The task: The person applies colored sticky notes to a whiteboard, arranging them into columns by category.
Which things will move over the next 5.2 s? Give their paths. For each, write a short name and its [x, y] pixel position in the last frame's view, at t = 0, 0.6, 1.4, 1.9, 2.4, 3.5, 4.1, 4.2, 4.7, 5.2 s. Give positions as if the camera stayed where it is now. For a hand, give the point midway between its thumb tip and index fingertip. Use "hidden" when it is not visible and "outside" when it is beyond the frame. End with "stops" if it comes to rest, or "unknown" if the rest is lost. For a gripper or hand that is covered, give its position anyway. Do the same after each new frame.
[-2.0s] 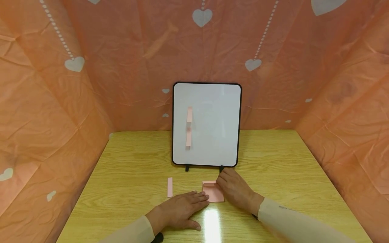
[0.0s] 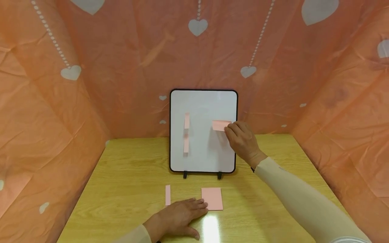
pink square sticky note: [221, 126] [216, 120] [215, 119] [215, 120] [215, 121] [214, 122] stops
right hand: [224, 129] [219, 122] [217, 121] [217, 122] [218, 123] [216, 126] stops

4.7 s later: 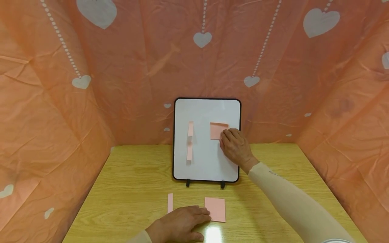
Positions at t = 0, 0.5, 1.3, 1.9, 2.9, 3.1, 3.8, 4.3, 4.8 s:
left hand: [206, 229] [205, 225] [210, 139] [212, 138] unknown

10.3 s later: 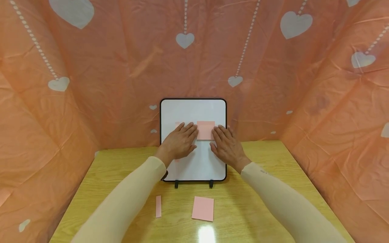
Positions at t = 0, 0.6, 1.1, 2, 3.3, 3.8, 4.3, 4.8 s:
left hand: [195, 138] [192, 158] [187, 186] [195, 216] unknown
right hand: [210, 136] [210, 159] [208, 186] [206, 214] [203, 218] [204, 218] [206, 214] [205, 212]

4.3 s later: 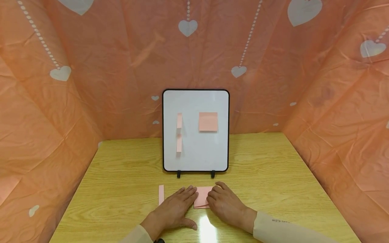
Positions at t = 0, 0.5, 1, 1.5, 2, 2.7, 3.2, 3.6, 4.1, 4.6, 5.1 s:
pink square sticky note: [204, 196] [203, 194] [203, 194] [202, 193] [202, 192] [202, 190] [202, 188] [203, 186] [203, 185] [203, 184] [204, 181]
left hand: [196, 210] [196, 209] [196, 209] [192, 210] [191, 221] stops
right hand: [207, 203] [207, 202] [207, 200] [208, 199] [208, 197] [207, 194] [206, 186] [207, 183] [207, 180] [207, 179] [208, 176]

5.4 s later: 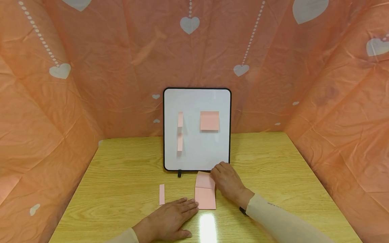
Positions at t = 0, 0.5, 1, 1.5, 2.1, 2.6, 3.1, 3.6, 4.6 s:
pink square sticky note: [205, 180] [209, 162] [211, 143] [209, 140] [208, 140] [208, 140] [208, 140] stops
right hand: [210, 175] [214, 164] [217, 145] [214, 142] [212, 142] [212, 142] [212, 143] [212, 145] [211, 149]

